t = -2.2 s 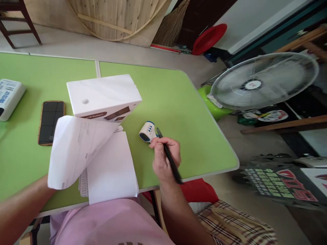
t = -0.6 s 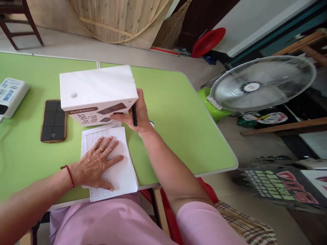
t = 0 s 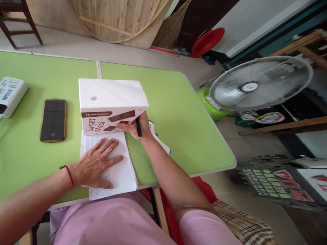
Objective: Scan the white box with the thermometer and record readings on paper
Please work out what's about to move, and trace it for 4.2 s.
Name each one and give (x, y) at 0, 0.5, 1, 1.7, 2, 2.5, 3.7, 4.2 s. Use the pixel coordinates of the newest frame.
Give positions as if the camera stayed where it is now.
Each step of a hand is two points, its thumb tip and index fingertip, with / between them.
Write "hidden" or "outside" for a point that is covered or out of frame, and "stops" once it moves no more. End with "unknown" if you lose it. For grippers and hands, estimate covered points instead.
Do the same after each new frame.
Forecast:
black pen: (138, 127) (161, 125) (133, 139) (135, 149) (134, 148) (132, 149) (134, 148) (136, 148)
left hand: (111, 187)/(123, 158) (112, 193)/(126, 166) (115, 198)/(127, 166) (111, 178)/(110, 154) stops
right hand: (117, 126)/(126, 107) (149, 123)/(150, 115) (116, 138)/(117, 137) (114, 143)/(117, 146) (113, 144)/(116, 147) (113, 144)/(116, 147) (115, 142)/(117, 146) (116, 142)/(118, 146)

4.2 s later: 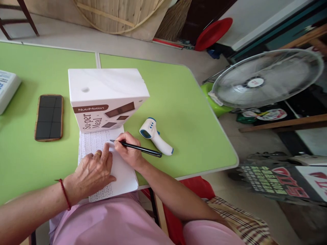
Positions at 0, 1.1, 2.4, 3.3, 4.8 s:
white NutriMotion box: (107, 100) (107, 100) (107, 100) (101, 100) (108, 115)
black pen: (136, 148) (136, 147) (122, 161) (114, 177) (114, 177)
left hand: (110, 177)/(108, 155) (109, 176)/(108, 158) (106, 182)/(108, 157) (94, 124)/(82, 109) (97, 130)/(94, 115)
right hand: (116, 141)/(118, 145) (116, 141)/(118, 144) (130, 154)/(122, 144) (115, 169)/(118, 153) unknown

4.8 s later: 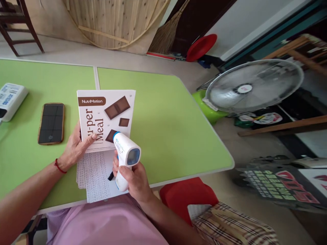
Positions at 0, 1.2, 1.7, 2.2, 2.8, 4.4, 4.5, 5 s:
white NutriMotion box: (106, 120) (107, 120) (107, 120) (107, 120) (106, 120) (105, 106) stops
black pen: (112, 175) (112, 175) (112, 175) (112, 175) (112, 175) (114, 165) (113, 165) (153, 158)
white and blue infrared thermometer: hidden (121, 158) (121, 159) (122, 159) (123, 160) (149, 140) stops

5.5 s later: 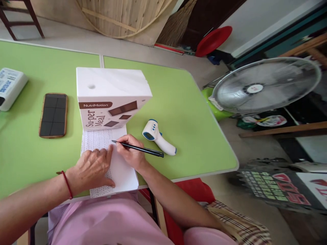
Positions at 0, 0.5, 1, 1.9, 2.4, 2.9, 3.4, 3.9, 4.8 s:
black pen: (138, 148) (135, 148) (137, 148) (138, 147) (137, 149) (138, 147) (138, 147) (138, 147) (123, 154)
right hand: (118, 143)/(118, 144) (116, 143)/(115, 145) (117, 143)/(116, 145) (118, 142)/(117, 144) (118, 143)/(118, 145) (119, 141)/(119, 144) (118, 142)/(119, 144) (119, 141)/(118, 144) (133, 147)/(124, 138)

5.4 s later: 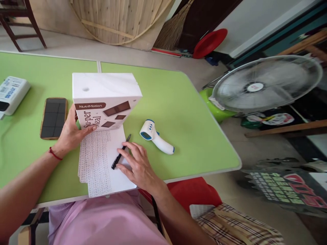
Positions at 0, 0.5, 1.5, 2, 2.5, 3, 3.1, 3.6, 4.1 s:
white NutriMotion box: (105, 101) (106, 108) (109, 124) (109, 124) stops
white and blue infrared thermometer: (156, 138) (156, 138) (160, 131) (128, 165) (127, 164) (127, 164) (127, 165) (127, 165) (147, 132)
left hand: (98, 126)/(87, 106) (100, 132)/(90, 116) (100, 146)/(97, 123) (101, 147)/(97, 126) (102, 147)/(98, 126) (102, 147)/(98, 126) (102, 148)/(98, 126) (101, 146)/(97, 125) (102, 146)/(97, 122)
right hand: (118, 163)/(117, 151) (117, 162)/(116, 150) (151, 141)/(157, 130) (120, 173)/(118, 176) (115, 173)/(118, 177) (114, 173)/(116, 175) (114, 172)/(116, 176) (118, 174)/(116, 175) (145, 139)/(147, 129)

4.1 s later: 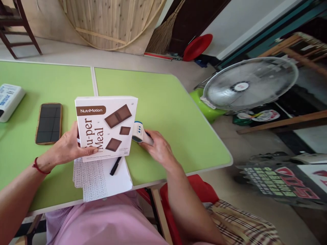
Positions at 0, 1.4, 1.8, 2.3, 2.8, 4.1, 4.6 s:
white NutriMotion box: (106, 128) (102, 108) stops
black pen: (116, 165) (141, 160) (129, 144) (125, 152) (125, 152) (125, 150) (127, 147)
left hand: (98, 149)/(92, 126) (108, 184)/(106, 153) (109, 188)/(109, 157) (109, 191)/(107, 154) (109, 192)/(107, 155) (107, 190)/(106, 152) (106, 189)/(106, 151)
right hand: (141, 141)/(142, 131) (131, 153)/(129, 154) (111, 148)/(111, 146) (111, 149)/(111, 151) (110, 149)/(111, 151) (112, 147)/(112, 150) (114, 145)/(114, 149)

